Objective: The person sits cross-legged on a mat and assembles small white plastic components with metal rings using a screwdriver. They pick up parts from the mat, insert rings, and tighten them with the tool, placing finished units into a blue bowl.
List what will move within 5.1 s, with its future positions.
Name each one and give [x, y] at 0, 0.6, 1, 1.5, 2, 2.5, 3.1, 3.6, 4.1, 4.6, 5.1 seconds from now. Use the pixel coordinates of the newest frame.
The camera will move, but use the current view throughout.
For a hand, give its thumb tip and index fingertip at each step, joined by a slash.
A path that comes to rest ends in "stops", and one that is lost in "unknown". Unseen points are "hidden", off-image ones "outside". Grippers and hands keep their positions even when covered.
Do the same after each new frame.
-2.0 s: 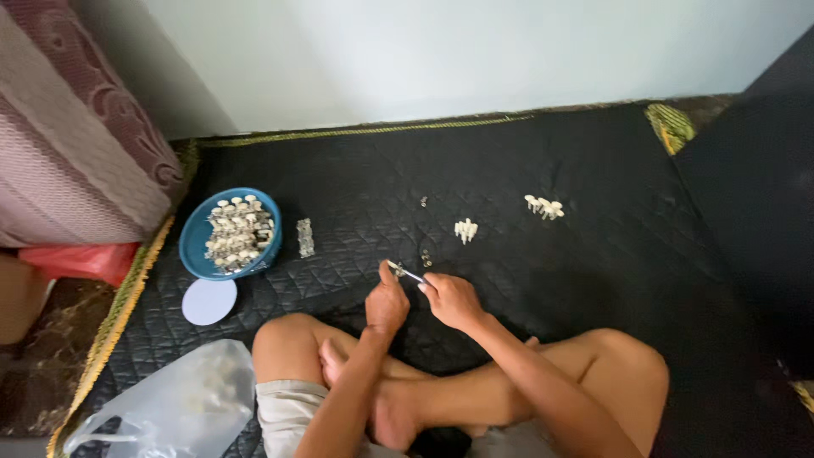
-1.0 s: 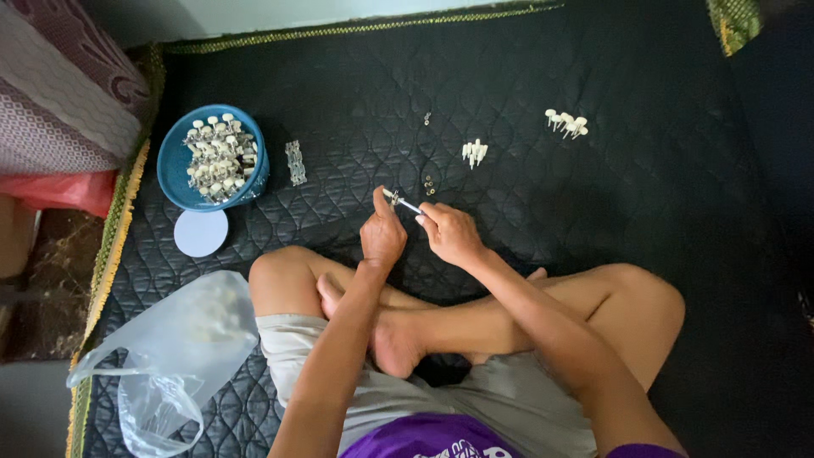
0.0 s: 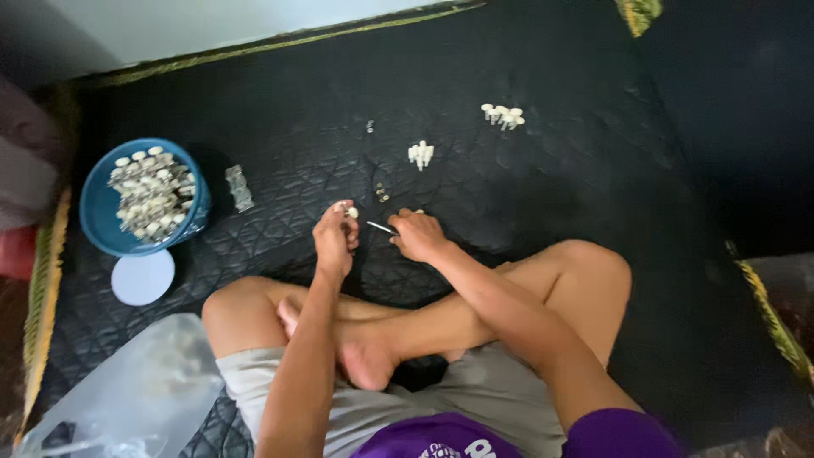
metal guitar tuner plate assembly: [345, 212] [349, 205] [357, 200] [351, 198] [354, 201] [369, 198] [379, 195] [383, 196] [380, 200] [371, 202] [367, 203]
tuning key with white knob: hidden hidden hidden [514, 118] [529, 107] [412, 184] [391, 201] [392, 204] [388, 208] [378, 211] [376, 210]
left hand: [340, 208]/[349, 203] [353, 212]/[356, 192] [360, 205]/[356, 190] [366, 196]/[358, 183] [361, 196]/[359, 182] [366, 201]/[373, 196] [382, 211]/[387, 191] [383, 209]/[391, 193] [374, 204]/[387, 199] [367, 210]/[379, 206] [364, 214]/[376, 204]
right hand: [392, 240]/[393, 228] [481, 130]/[484, 125] [528, 117]/[526, 102] [511, 123]/[511, 110] [530, 107]/[535, 105] [421, 191]/[412, 182] [395, 205]/[389, 197] [394, 207]/[386, 199] [389, 208]/[381, 207] [386, 214]/[370, 212] [378, 211]/[380, 219]

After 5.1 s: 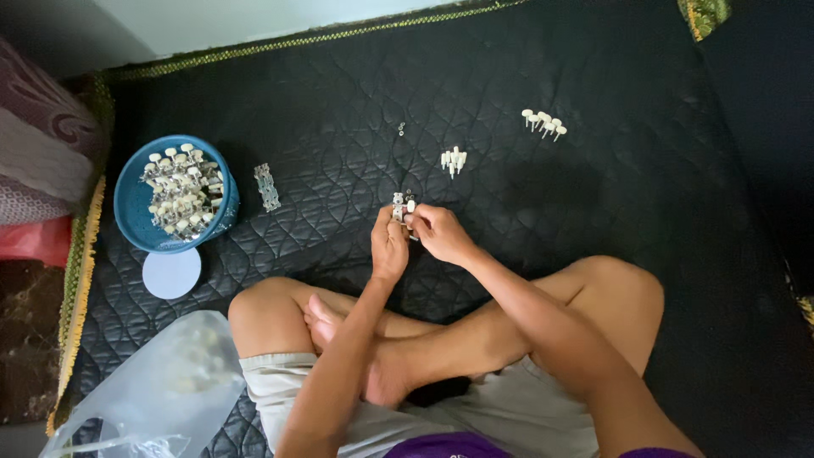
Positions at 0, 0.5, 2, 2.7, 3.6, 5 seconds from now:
metal guitar tuner plate assembly: [398, 211] [397, 211] [397, 210] [390, 200] [401, 203] [402, 194]
tuning key with white knob: [407, 219] [407, 223] [406, 220] [402, 207] [411, 210] [414, 199]
left hand: [394, 222]/[407, 212] [394, 221]/[407, 216] [391, 218]/[403, 208] [387, 208]/[399, 200] [395, 216]/[405, 214] [406, 206]/[407, 196]
right hand: [409, 220]/[411, 229] [413, 227]/[407, 220] [410, 221]/[411, 228] [420, 205]/[418, 212] [413, 210]/[414, 224] [461, 175]/[462, 154]

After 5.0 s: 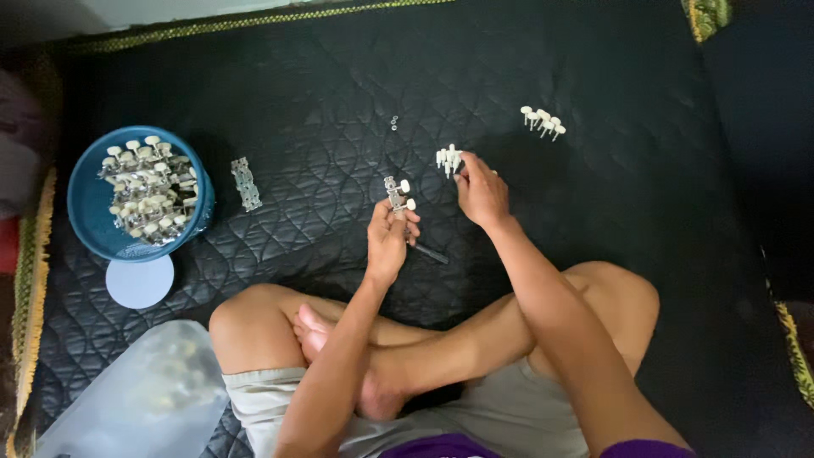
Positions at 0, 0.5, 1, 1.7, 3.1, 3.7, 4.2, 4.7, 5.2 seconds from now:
metal guitar tuner plate assembly: [396, 200] [395, 199] [411, 201] [417, 200] [420, 210] [420, 215] [426, 229] [410, 214] [389, 203]
tuning key with white knob: [408, 205] [409, 206] [423, 211] [427, 213] hidden hidden hidden [422, 213] [403, 202]
white plastic string post: [458, 159] [459, 175] [431, 201] [426, 204] hidden hidden hidden hidden hidden
left hand: [400, 213]/[401, 201] [398, 215]/[399, 208] [413, 216]/[413, 206] [418, 216]/[417, 205] [424, 227]/[421, 210] [424, 227]/[422, 211] [436, 242]/[430, 229] [417, 226]/[414, 214] [400, 213]/[398, 204]
right hand: [457, 179]/[459, 157] [456, 180]/[463, 168] [432, 200]/[427, 194] [424, 206]/[417, 200] [423, 213]/[428, 222] [419, 218]/[426, 226] [427, 233]/[434, 240] [423, 208]/[422, 197] [403, 118]/[388, 116]

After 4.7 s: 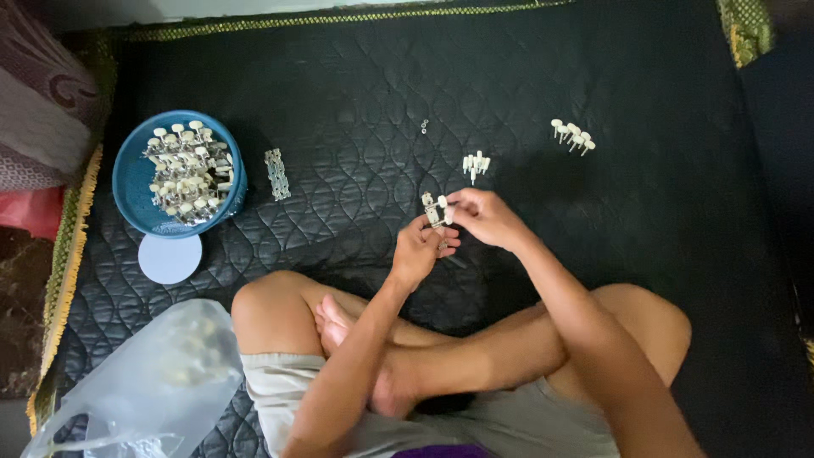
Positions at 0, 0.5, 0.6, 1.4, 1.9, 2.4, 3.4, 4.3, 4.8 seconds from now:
metal guitar tuner plate assembly: [434, 216] [414, 204] [416, 202] [424, 200] [434, 203] [440, 205] [443, 209] [444, 213] [444, 215]
tuning key with white knob: [446, 216] [428, 205] [431, 203] [438, 201] [447, 206] [447, 211] stops
small metal ring: [426, 121] [426, 121] [423, 121] [467, 164] [463, 211] [450, 205] [448, 209] stops
left hand: [440, 228]/[437, 217] [424, 214]/[422, 206] [427, 212]/[423, 203] [433, 212]/[428, 200] [441, 214]/[437, 203] [446, 218]/[442, 206] [447, 223]/[443, 210] [449, 225]/[451, 216] [452, 226]/[454, 220]
right hand: [448, 212]/[447, 201] [435, 123]/[420, 120] [434, 119]/[420, 118] [471, 167]/[469, 160] [466, 213]/[462, 207] [452, 209]/[450, 205] [450, 212]/[448, 207] stops

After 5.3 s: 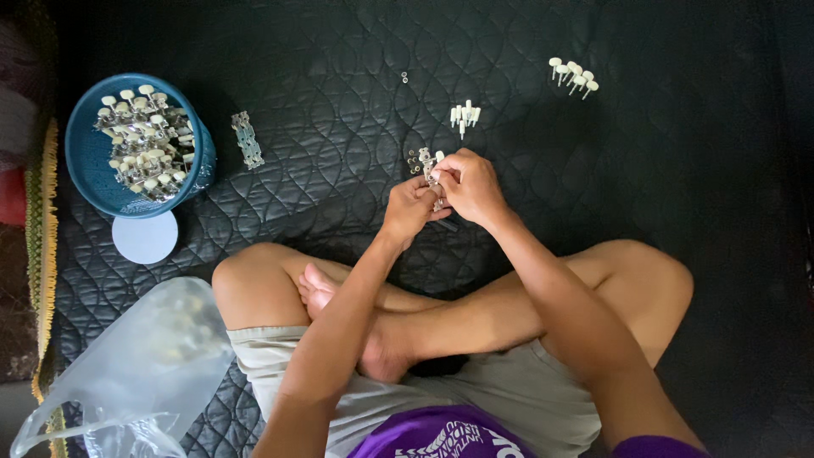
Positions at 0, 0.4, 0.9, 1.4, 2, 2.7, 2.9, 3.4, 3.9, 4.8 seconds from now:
black-handled screwdriver: [438, 219] [438, 219] [438, 219] [438, 219] [437, 212] [454, 173] [454, 175] stops
metal guitar tuner plate assembly: [431, 176] [431, 176] [432, 175] [413, 169] [400, 164] [412, 170] stops
tuning key with white knob: [435, 174] [435, 176] [435, 175] [426, 167] [412, 163] [423, 170] [425, 170] [426, 171] [427, 171] [420, 164]
small metal ring: [432, 172] [432, 174] [432, 173] [415, 170] [402, 166] [413, 172] [413, 172] [415, 172] [415, 172] hidden
left hand: [440, 188]/[441, 179] [439, 188]/[441, 179] [437, 189]/[440, 180] [424, 179]/[425, 171] [411, 173]/[411, 169] [421, 182]/[420, 176] [421, 182]/[421, 175] [421, 182]/[420, 175] [422, 182]/[422, 175] [413, 182]/[401, 156]
right hand: [437, 174]/[434, 171] [438, 176]/[435, 174] [439, 175]/[436, 173] [463, 165]/[462, 159] [445, 224]/[446, 218] [460, 177]/[451, 169] [458, 176]/[450, 169] [456, 177]/[446, 171] [457, 177]/[445, 171] [460, 190]/[456, 177]

